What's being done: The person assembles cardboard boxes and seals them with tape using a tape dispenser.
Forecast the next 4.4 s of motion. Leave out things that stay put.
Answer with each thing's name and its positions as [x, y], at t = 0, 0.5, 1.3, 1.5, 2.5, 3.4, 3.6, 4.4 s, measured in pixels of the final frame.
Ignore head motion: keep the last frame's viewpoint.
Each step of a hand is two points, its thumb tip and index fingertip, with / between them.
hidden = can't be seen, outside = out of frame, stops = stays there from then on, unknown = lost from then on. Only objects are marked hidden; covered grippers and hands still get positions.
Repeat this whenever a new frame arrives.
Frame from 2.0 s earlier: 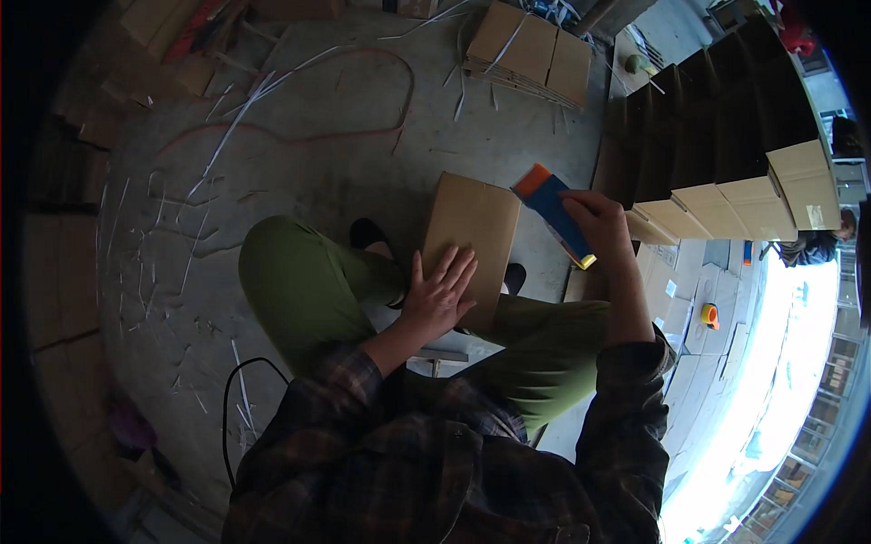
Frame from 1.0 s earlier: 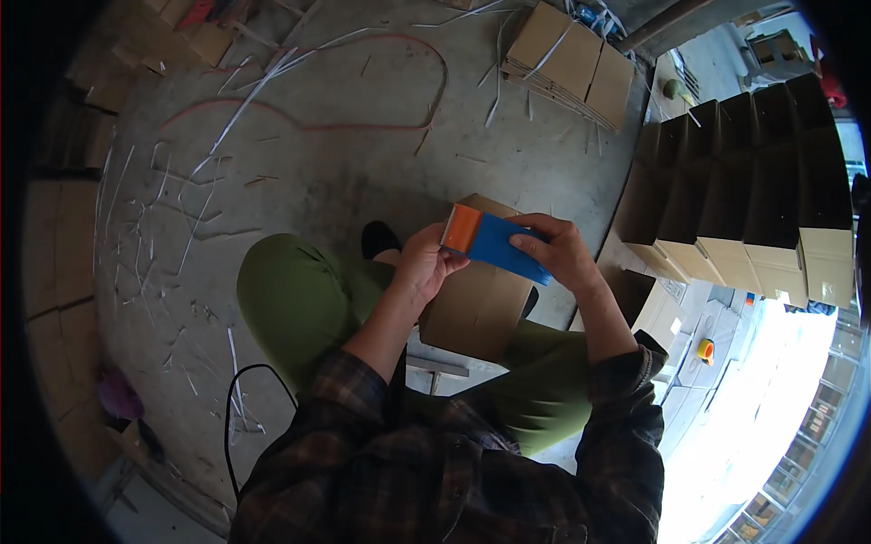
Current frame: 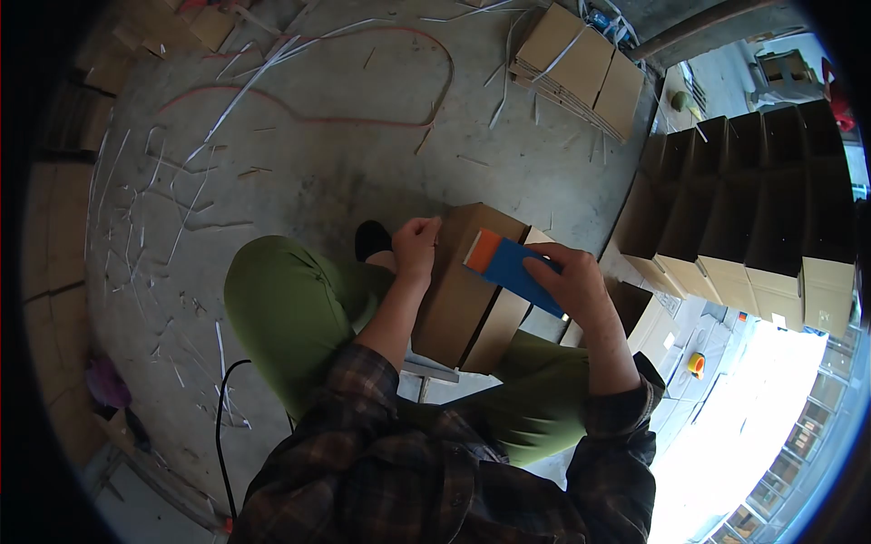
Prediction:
blue and orange tape dispenser: [514, 268] [514, 267] [520, 268] [521, 269] [601, 313] [567, 281] [545, 282] [552, 350]
brown cardboard box: [475, 290] [476, 291] [493, 296] [490, 292] [492, 290] [492, 285] stops
left hand: [437, 218]/[439, 227] [457, 225]/[453, 227] [453, 281]/[451, 265] [501, 342]/[516, 318] [486, 332]/[514, 313] [484, 330]/[512, 308] [485, 326]/[512, 303] [492, 305]/[514, 316]
right hand: [530, 264]/[532, 250] [528, 261]/[532, 247] [529, 257]/[534, 245] [530, 258]/[534, 246] [613, 314]/[609, 293] [569, 274]/[569, 260] [545, 270]/[548, 263] [574, 352]/[571, 330]

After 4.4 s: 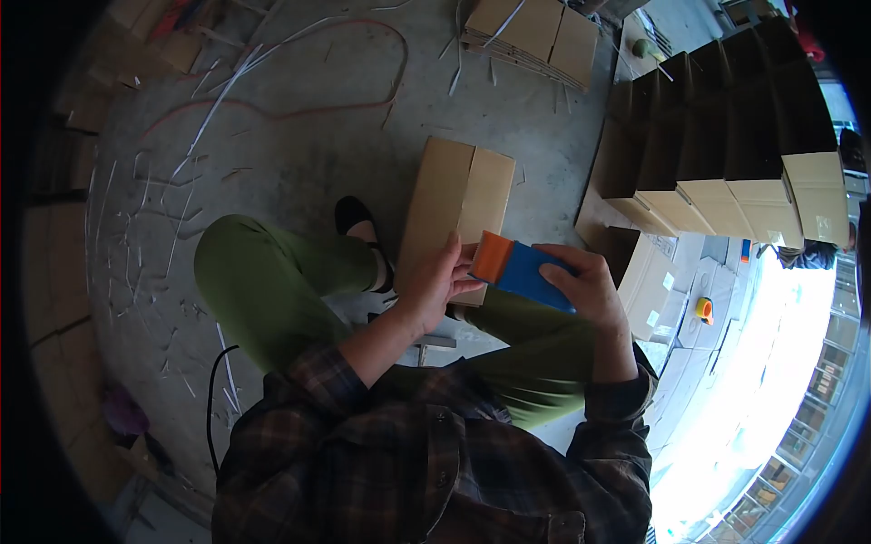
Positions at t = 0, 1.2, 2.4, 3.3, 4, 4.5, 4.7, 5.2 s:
blue and orange tape dispenser: [523, 271] [486, 272] [489, 270] [559, 282] [516, 268] [514, 264] [532, 241] [506, 147]
left hand: [452, 232]/[482, 248] [373, 228]/[378, 235] [454, 294]/[473, 225] unknown
right hand: [545, 268]/[539, 249] [497, 266]/[494, 247] [497, 262]/[495, 249] [571, 280]/[566, 265] [514, 257]/[516, 250] [506, 250]/[506, 252] [506, 219]/[505, 218] [477, 159]/[472, 163]

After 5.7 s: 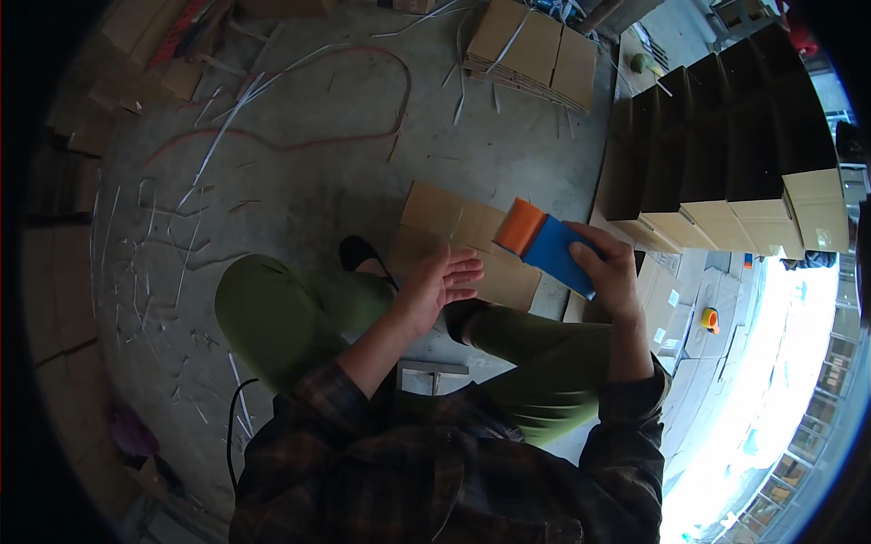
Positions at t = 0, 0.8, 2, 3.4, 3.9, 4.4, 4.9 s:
blue and orange tape dispenser: [547, 246] [522, 273] [464, 248] [441, 234] [448, 236] [552, 271] [581, 282]
brown cardboard box: [467, 245] [467, 245] [467, 245] [457, 246] [472, 243] [476, 249] [485, 249]
left hand: [446, 244]/[476, 261] [482, 259]/[489, 266] [352, 197]/[358, 205] [380, 212]/[403, 209] [412, 207]/[409, 196] [413, 213]/[409, 198] [423, 219]/[408, 186]
right hand: [569, 246]/[567, 225] [538, 272]/[536, 252] [482, 244]/[480, 224] [455, 226]/[460, 215] [449, 228]/[460, 220] [561, 268]/[558, 250] [589, 281]/[586, 264]

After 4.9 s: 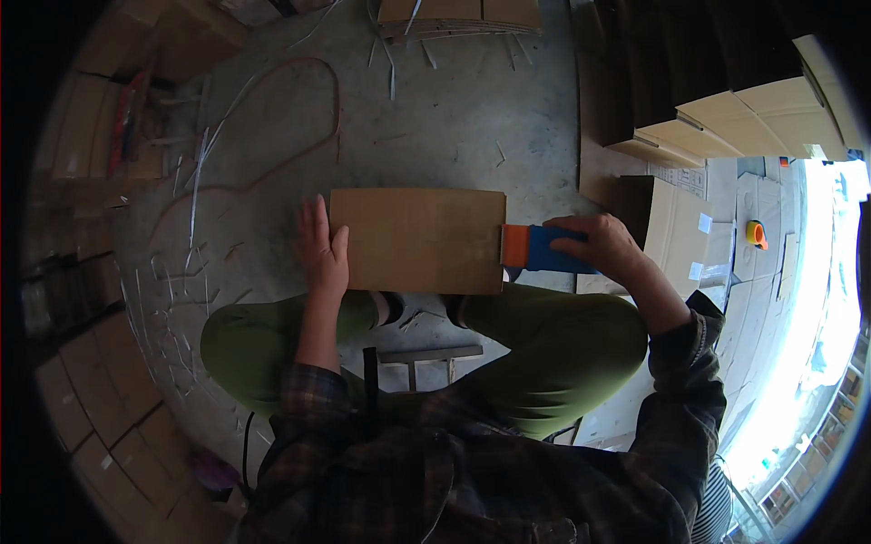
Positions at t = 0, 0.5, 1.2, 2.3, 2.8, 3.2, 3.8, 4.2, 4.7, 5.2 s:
blue and orange tape dispenser: [547, 249] [549, 251] [537, 242] [543, 179] [507, 192] [519, 221] [600, 264] [563, 302] [552, 324] [559, 315]
brown cardboard box: [416, 241] [428, 241] [434, 233] [418, 249] [419, 249] [416, 255] [479, 203] [518, 178] [709, 265] [702, 251]
left hand: [347, 228]/[323, 200] [492, 252]/[508, 210] [494, 248]/[507, 209] [455, 270]/[458, 222] [341, 224]/[325, 212] [325, 244]/[361, 223] [420, 241]/[435, 235] [428, 191]/[434, 187] [696, 261]/[696, 253] [690, 282]/[688, 271]
right hand: [557, 245]/[551, 223] [560, 248]/[555, 228] [540, 239]/[540, 222] [514, 197]/[485, 177] [462, 211]/[442, 179] [473, 235]/[454, 205] [564, 245]/[566, 220] [568, 296]/[570, 292] [558, 320]/[560, 310] [568, 311]/[572, 297]

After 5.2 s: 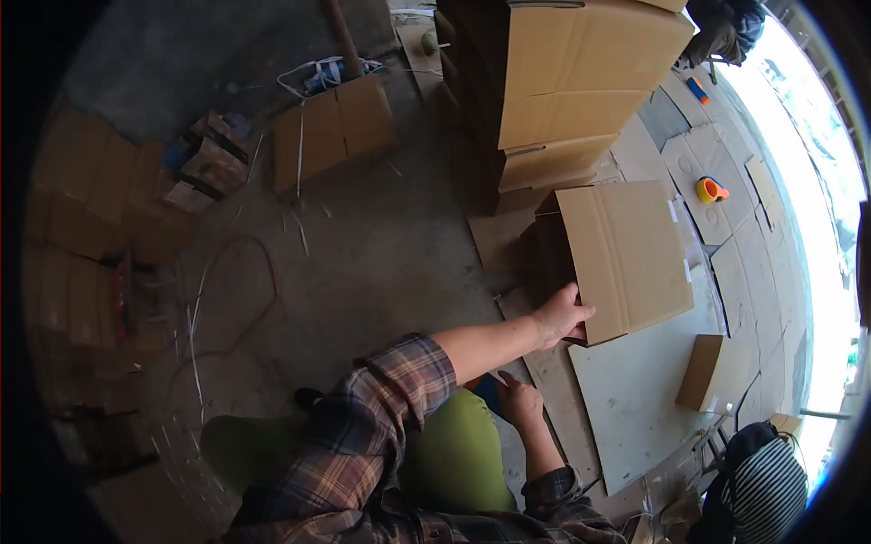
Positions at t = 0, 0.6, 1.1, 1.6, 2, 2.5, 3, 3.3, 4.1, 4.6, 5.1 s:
blue and orange tape dispenser: [490, 392] [464, 348] [425, 307] [419, 303] [414, 302] [406, 306] [387, 300] [361, 342] [339, 374] [348, 379] [399, 402]
brown cardboard box: [332, 131] [332, 131] [332, 131] [332, 131] [341, 131] [331, 129] [277, 263] [308, 358] [334, 363] [335, 361] [328, 370]
left hand: [596, 306]/[596, 294] [344, 228]/[343, 226] [309, 189]/[309, 190] [291, 183]/[277, 183] [333, 195]/[317, 166] [294, 183]/[295, 161] [257, 342]/[252, 329] [323, 451]/[307, 432] [320, 417]/[308, 385] [302, 410]/[300, 406] [266, 380]/[268, 384]
right hand: [496, 386]/[499, 372] [477, 339]/[479, 329] [438, 300]/[440, 290] [431, 295]/[432, 288] [427, 294]/[430, 287] [416, 302]/[418, 287] [391, 291]/[388, 286] [335, 342]/[359, 337] [289, 367]/[342, 350] [313, 366]/[344, 360] [358, 403]/[381, 393]

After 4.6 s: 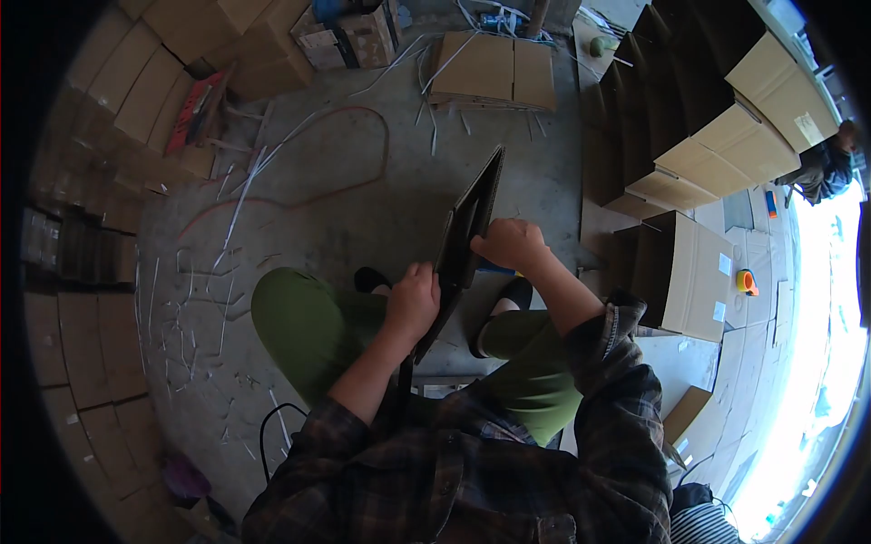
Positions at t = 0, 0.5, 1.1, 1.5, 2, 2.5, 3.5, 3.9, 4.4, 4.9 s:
blue and orange tape dispenser: [498, 264] [531, 302] [517, 310] [510, 311] [523, 308] [525, 307] [510, 257] [513, 268] stops
brown cardboard box: [463, 249] [449, 255] [445, 261] [447, 257] [447, 256] [445, 258] [446, 258] [443, 256] [449, 258] [450, 258]
left hand: [436, 275]/[431, 271] [401, 233]/[395, 239] [463, 352]/[457, 341] [459, 291]/[454, 297] [467, 223]/[453, 177] [468, 261]/[458, 229] [455, 230]/[462, 235] [419, 247]/[390, 212] [453, 245]/[433, 213] [452, 250]/[435, 215]
right hand: [475, 238]/[496, 247] [494, 289]/[512, 290] [488, 288]/[507, 292] [490, 290]/[507, 296] [485, 288]/[505, 298] [482, 288]/[505, 296] [473, 242]/[501, 250] [467, 247]/[496, 256] [470, 253]/[498, 261] [472, 254]/[493, 261]

